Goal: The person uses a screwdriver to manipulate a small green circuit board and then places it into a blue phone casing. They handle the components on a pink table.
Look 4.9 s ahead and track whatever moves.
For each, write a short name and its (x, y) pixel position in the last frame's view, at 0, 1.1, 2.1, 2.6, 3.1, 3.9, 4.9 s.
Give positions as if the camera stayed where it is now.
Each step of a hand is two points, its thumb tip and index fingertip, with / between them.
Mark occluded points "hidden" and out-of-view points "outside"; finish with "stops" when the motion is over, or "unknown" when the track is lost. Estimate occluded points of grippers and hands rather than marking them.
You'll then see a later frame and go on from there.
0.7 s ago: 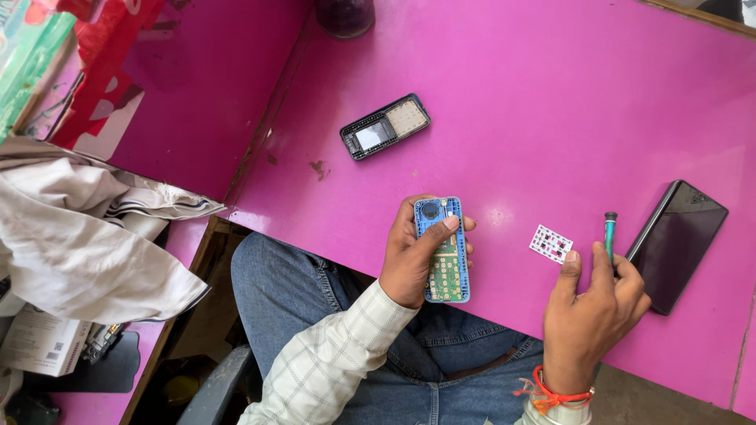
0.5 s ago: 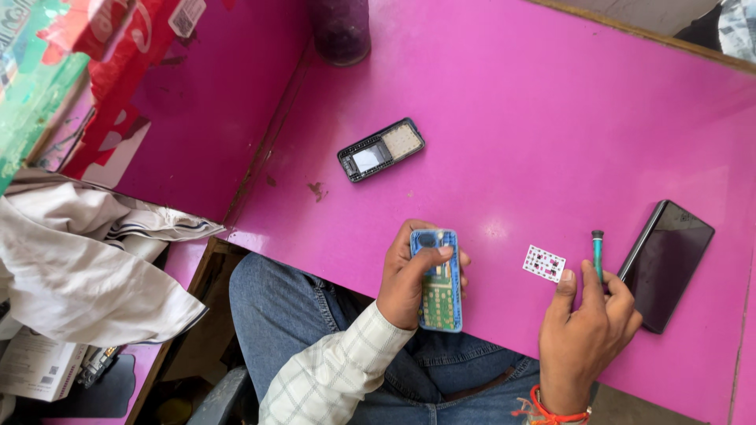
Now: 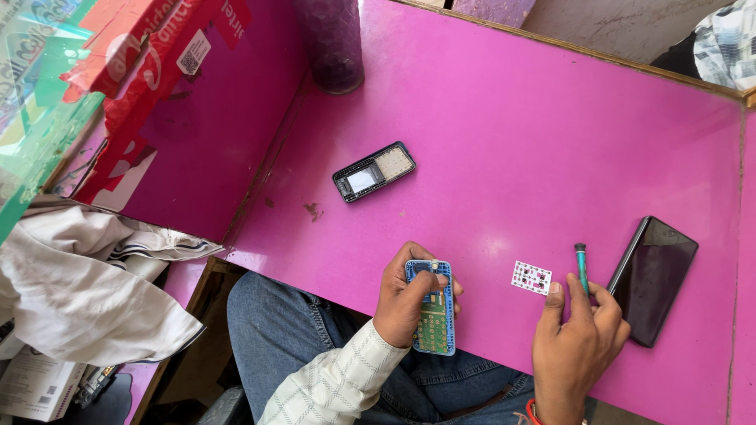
blue phone casing with green circuit board: (430, 307) (430, 299) (428, 273) (428, 282) stops
left hand: (438, 277)/(433, 267) (435, 268)/(429, 258) (407, 238)/(434, 229) (393, 249)/(432, 231) (393, 247)/(434, 230) stops

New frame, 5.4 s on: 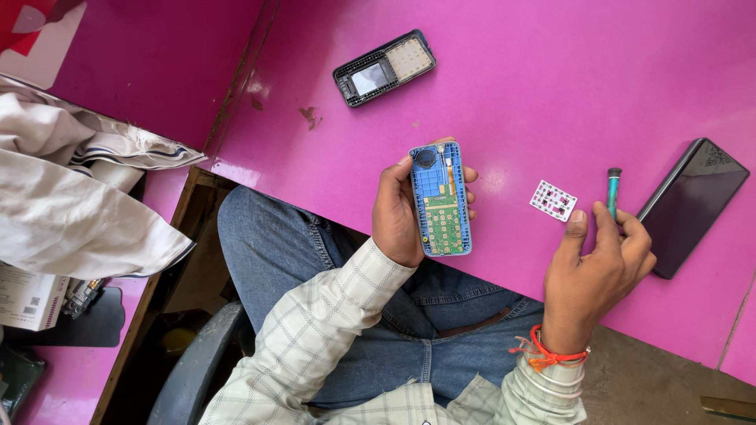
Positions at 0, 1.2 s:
small teal screwdriver: (612, 214) (628, 224)
right hand: (574, 220)/(595, 212) (643, 234)/(725, 225)

